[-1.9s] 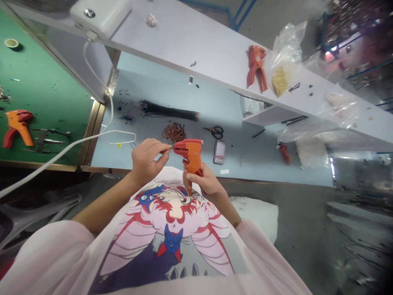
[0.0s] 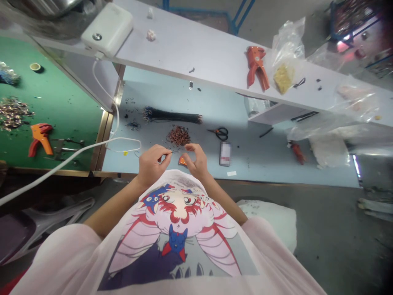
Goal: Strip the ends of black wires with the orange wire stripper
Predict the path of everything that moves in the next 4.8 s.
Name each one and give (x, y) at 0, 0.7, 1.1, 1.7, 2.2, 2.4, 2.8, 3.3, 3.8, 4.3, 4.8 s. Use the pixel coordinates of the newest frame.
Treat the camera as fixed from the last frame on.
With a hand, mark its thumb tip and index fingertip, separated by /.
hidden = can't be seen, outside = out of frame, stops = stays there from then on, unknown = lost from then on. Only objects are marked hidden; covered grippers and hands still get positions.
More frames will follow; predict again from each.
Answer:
orange wire stripper: (183, 161) (183, 161) (183, 161) (186, 163) (190, 163) (189, 163) (188, 151) (191, 156) stops
thin black wire: (171, 152) (170, 163) (141, 169) (159, 144) (168, 141) (165, 146) (162, 148) (166, 150) stops
left hand: (170, 155)/(172, 155) (168, 165)/(172, 166) (140, 173)/(139, 174) (158, 146)/(158, 146) (167, 142)/(167, 142) (165, 146)/(164, 146) (160, 152)/(159, 151) (162, 153)/(164, 152) stops
right hand: (185, 154)/(185, 146) (190, 159)/(187, 161) (182, 163)/(182, 164) (194, 167)/(194, 167) (192, 170)/(195, 164) (192, 170)/(195, 164) (191, 166)/(184, 157) (194, 168)/(184, 167) (195, 173)/(185, 171) (193, 172)/(186, 173) (192, 172)/(187, 174)

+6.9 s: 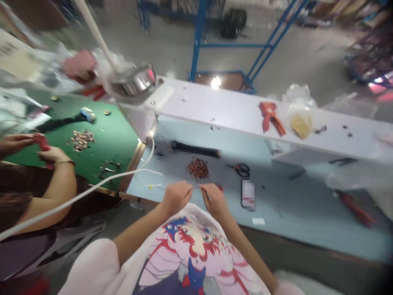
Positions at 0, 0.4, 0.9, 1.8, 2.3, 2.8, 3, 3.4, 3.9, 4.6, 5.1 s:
orange wire stripper: hidden hidden hidden (221, 194) (221, 194) (221, 194) (221, 194) (221, 194) (216, 197) (211, 190) (208, 191)
thin black wire: (195, 188) (197, 190) (194, 191) (183, 188) (186, 185) (199, 189) (196, 190) (192, 187) (198, 192) (188, 179) (190, 179)
left hand: (191, 190)/(190, 193) (192, 193)/(192, 194) (190, 194)/(191, 194) (182, 190)/(180, 191) (185, 188)/(183, 187) (197, 192)/(197, 193) (193, 193)/(192, 195) (190, 190)/(188, 192) (197, 194)/(196, 195) (187, 183)/(186, 183) (188, 181)/(189, 180)
right hand: (204, 192)/(199, 188) (204, 190)/(201, 192) (201, 193)/(194, 194) (214, 191)/(211, 190) (201, 179)/(199, 178) (203, 187)/(201, 189) (215, 179)/(212, 182) (221, 193)/(226, 192) (214, 204)/(217, 202) (207, 203)/(200, 201) (207, 207)/(198, 207)

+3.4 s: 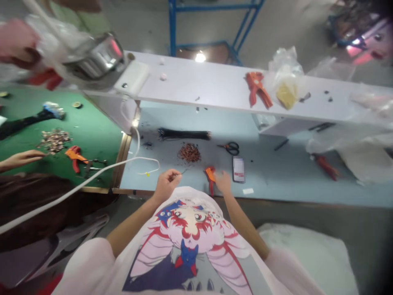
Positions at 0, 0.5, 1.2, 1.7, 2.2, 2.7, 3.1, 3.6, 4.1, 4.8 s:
orange wire stripper: (211, 175) (209, 178) (201, 174) (197, 175) (198, 175) (200, 175) (199, 175) (199, 176) (208, 162) (208, 175)
thin black wire: (182, 173) (189, 177) (177, 166) (179, 165) (180, 166) (181, 166) (180, 167) (180, 170) (176, 165) (184, 169)
left hand: (181, 176)/(180, 178) (188, 179)/(187, 180) (177, 170)/(176, 170) (177, 168)/(178, 167) (177, 169)/(179, 167) (178, 169)/(180, 167) (178, 169)/(179, 167) (178, 172)/(180, 170) (173, 168)/(175, 166) (181, 171)/(181, 173)
right hand: (213, 173)/(218, 171) (208, 184)/(210, 182) (198, 186)/(192, 185) (197, 190)/(190, 191) (197, 191)/(191, 193) (198, 191)/(193, 194) (196, 190)/(194, 194) (197, 191)/(199, 197) (202, 171)/(203, 171) (200, 170)/(201, 159)

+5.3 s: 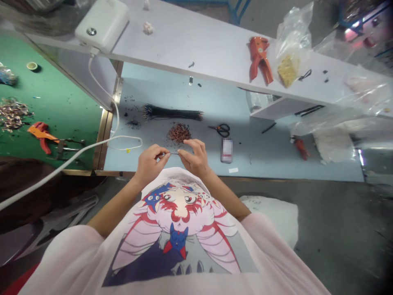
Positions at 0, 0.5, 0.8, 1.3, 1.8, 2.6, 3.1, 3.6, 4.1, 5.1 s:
orange wire stripper: (200, 155) (200, 155) (200, 155) (199, 156) (199, 153) (182, 153) (182, 153) (183, 153) (183, 151) (202, 152)
thin black wire: (173, 153) (171, 159) (145, 147) (153, 143) (163, 144) (173, 155) (174, 158) (175, 159) (175, 154) (159, 154)
left hand: (169, 154)/(169, 156) (165, 160)/(166, 161) (143, 151)/(140, 154) (152, 146)/(150, 151) (160, 148)/(159, 147) (171, 157)/(171, 158) (174, 159)/(174, 161) (175, 160)/(175, 160) (176, 156)/(175, 156) (157, 151)/(153, 152)
right hand: (181, 155)/(178, 153) (187, 157)/(186, 159) (201, 145)/(198, 145) (197, 160)/(201, 154) (199, 162)/(195, 158) (190, 165)/(180, 164) (189, 165)/(180, 168) (187, 166)/(181, 170) (185, 159)/(181, 165) (197, 160)/(200, 157)

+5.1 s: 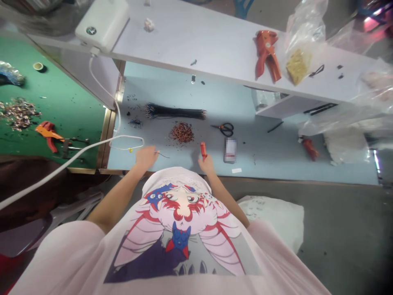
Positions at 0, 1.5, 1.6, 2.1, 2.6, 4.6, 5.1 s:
orange wire stripper: (204, 152) (209, 152) (209, 152) (209, 152) (209, 152) (205, 161) (182, 155)
thin black wire: (161, 154) (181, 159) (179, 158) (174, 160) (171, 166) (170, 167) (169, 156)
left hand: (158, 151)/(155, 152) (177, 159)/(176, 160) (169, 160)/(168, 161) (155, 172)/(155, 172) (147, 170)/(147, 173) (169, 169)/(171, 168) (167, 158)/(168, 159)
right hand: (199, 160)/(202, 157) (190, 158)/(188, 159) (193, 157)/(191, 158) (196, 153)/(194, 154) (194, 161)/(194, 164) (203, 163)/(202, 164) (181, 169)/(179, 161)

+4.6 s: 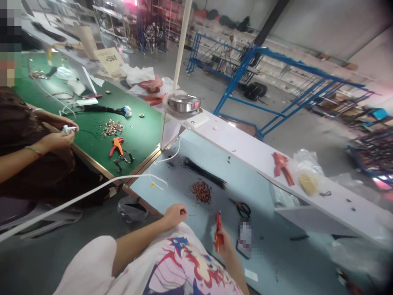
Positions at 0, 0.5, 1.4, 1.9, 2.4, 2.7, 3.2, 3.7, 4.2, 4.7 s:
orange wire stripper: (219, 230) (204, 207) (210, 206) (212, 209) stops
thin black wire: (187, 213) (193, 202) (195, 189) (199, 192) (201, 193) stops
left hand: (186, 215)/(187, 215) (190, 202)/(190, 204) (195, 189)/(193, 190) (198, 193)/(197, 193) (199, 194)/(200, 194) (198, 195)/(200, 194) stops
right hand: (217, 230)/(215, 232) (200, 220)/(200, 211) (208, 214)/(203, 210) (209, 220)/(203, 214) (211, 220)/(205, 216) (211, 220)/(206, 220) (208, 222)/(204, 221) (206, 220)/(203, 222) (206, 219)/(205, 228) (208, 221)/(205, 226)

